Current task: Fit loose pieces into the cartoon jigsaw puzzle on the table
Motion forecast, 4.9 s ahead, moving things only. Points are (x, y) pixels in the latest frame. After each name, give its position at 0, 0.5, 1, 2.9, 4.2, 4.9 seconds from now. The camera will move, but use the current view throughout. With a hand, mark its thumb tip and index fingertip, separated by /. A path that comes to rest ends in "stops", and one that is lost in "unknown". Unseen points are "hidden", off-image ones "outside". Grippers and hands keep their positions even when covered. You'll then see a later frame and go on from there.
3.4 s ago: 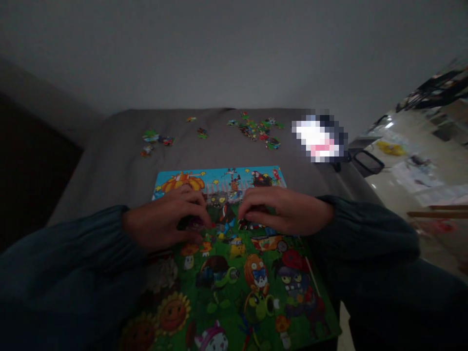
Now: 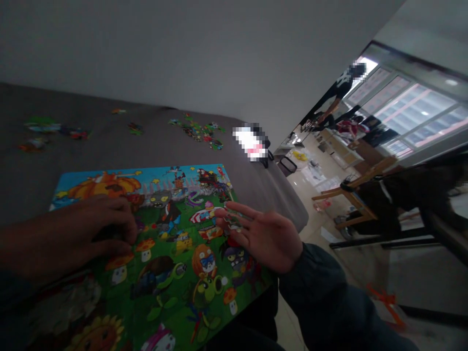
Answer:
green and gray puzzle piece: (232, 220) (230, 228) (228, 197) (208, 151) (159, 201) (156, 199)
right hand: (251, 215)/(225, 206) (239, 237)/(227, 209) (236, 199)/(231, 191) (202, 158)/(199, 157) (166, 269)/(142, 253) (163, 218)/(151, 192)

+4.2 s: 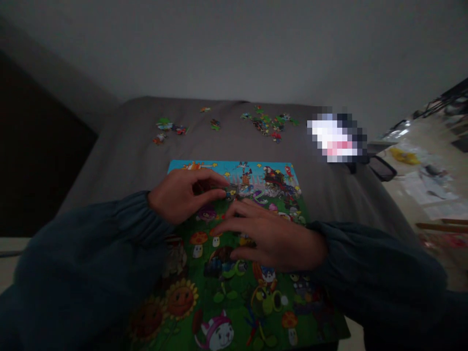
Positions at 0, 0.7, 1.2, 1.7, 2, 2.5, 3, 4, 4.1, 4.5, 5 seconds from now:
right hand: (232, 258)/(215, 237) (235, 212)/(226, 184) (249, 199)/(230, 200) (246, 206)/(239, 193) (247, 202)/(236, 197) (246, 205)/(248, 203) (250, 219)/(244, 216) (246, 220)/(248, 217) (244, 220)/(245, 215) (244, 220)/(244, 213) (247, 219)/(244, 224)

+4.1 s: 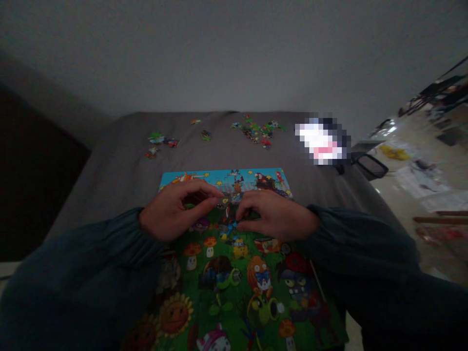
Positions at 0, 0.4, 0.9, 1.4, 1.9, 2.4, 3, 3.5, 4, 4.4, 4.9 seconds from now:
green and gray puzzle piece: (225, 199) (223, 199) (219, 199) (217, 198) (179, 172) hidden hidden hidden hidden hidden hidden
orange and gray puzzle piece: (152, 152) (152, 152) (152, 152) (152, 152) (152, 152) (154, 153) (157, 153) (157, 154) (175, 160) (219, 200) (220, 196)
red and blue puzzle piece: (173, 143) (173, 143) (173, 143) (173, 143) (173, 143) (173, 143) (173, 143) (170, 147) (204, 168) (254, 227) hidden
left hand: (219, 201)/(222, 200) (217, 201)/(221, 199) (214, 198)/(218, 198) (212, 195)/(216, 195) (181, 168)/(182, 167) (161, 173)/(160, 158) (155, 161)/(151, 147) (158, 164)/(155, 145) (167, 158)/(170, 147) (207, 200)/(213, 184) (214, 201)/(214, 192)
right hand: (237, 228)/(238, 223) (238, 228)/(237, 221) (240, 227)/(237, 232) (242, 230)/(235, 232) (245, 194)/(230, 198) (201, 145)/(190, 130) (193, 150)/(194, 142) (161, 150)/(165, 142) (199, 169)/(197, 171) (254, 245)/(254, 243) (337, 237)/(331, 235)

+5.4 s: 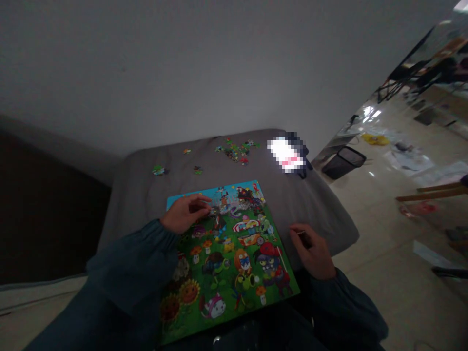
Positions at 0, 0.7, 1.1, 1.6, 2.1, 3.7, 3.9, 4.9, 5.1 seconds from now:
orange and gray puzzle piece: (214, 206) (214, 204) (206, 209) (205, 213) (209, 210) (203, 207) (199, 188) stops
red and blue puzzle piece: hidden hidden hidden hidden (282, 221) (278, 238) (275, 238) (290, 256) (290, 257)
left hand: (212, 210)/(210, 203) (211, 208)/(210, 204) (206, 212)/(203, 210) (207, 214)/(205, 214) (206, 215)/(201, 214) (204, 210)/(198, 206) (196, 194)/(193, 192) stops
right hand: (291, 233)/(288, 230) (294, 234)/(290, 232) (293, 234)/(290, 232) (295, 231)/(290, 225) (293, 216)/(275, 213) (284, 248)/(275, 229) (282, 253)/(274, 230) (297, 270)/(293, 243) (296, 267)/(291, 243)

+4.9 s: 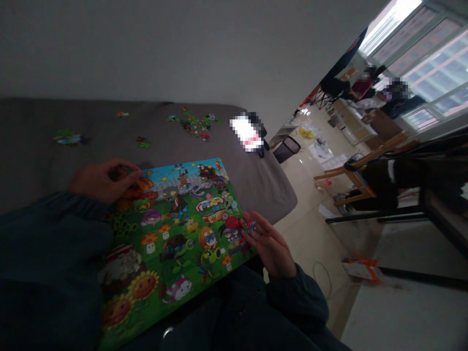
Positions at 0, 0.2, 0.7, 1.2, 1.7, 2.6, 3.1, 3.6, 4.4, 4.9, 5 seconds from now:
red and blue puzzle piece: (252, 226) (252, 227) (255, 224) (242, 233) (234, 233) hidden hidden hidden hidden hidden hidden
red and green puzzle piece: (205, 136) (205, 136) (205, 136) (205, 136) (205, 136) (205, 136) (209, 152) (230, 209) (233, 224) stops
right hand: (259, 236)/(255, 214) (258, 234)/(253, 215) (248, 229)/(253, 207) (244, 235)/(240, 229) (244, 233)/(228, 227) (208, 170)/(207, 168) (208, 157)/(203, 157) (232, 211)/(227, 214) (239, 231)/(233, 225) (237, 227)/(234, 211) (238, 227)/(233, 211)

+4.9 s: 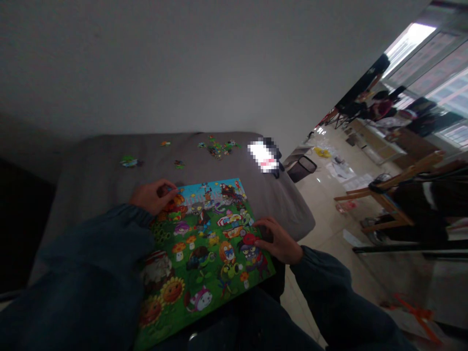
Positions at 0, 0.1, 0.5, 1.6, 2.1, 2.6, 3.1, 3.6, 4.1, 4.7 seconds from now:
dark green puzzle piece: (179, 165) (179, 165) (179, 165) (190, 176) (242, 213) (238, 201) (225, 191) (223, 207) (193, 242) (190, 256)
left hand: (177, 191)/(174, 191) (177, 191)/(174, 190) (178, 191)/(175, 191) (172, 185)/(170, 185) (184, 198)/(181, 185) unknown
right hand: (255, 242)/(252, 227) (255, 243)/(251, 227) (238, 216)/(234, 205) (191, 178)/(190, 173) (247, 216)/(242, 213) (240, 202)/(237, 199) (230, 193)/(225, 192) (227, 210)/(223, 208) (200, 244)/(193, 241) (194, 256)/(191, 254)

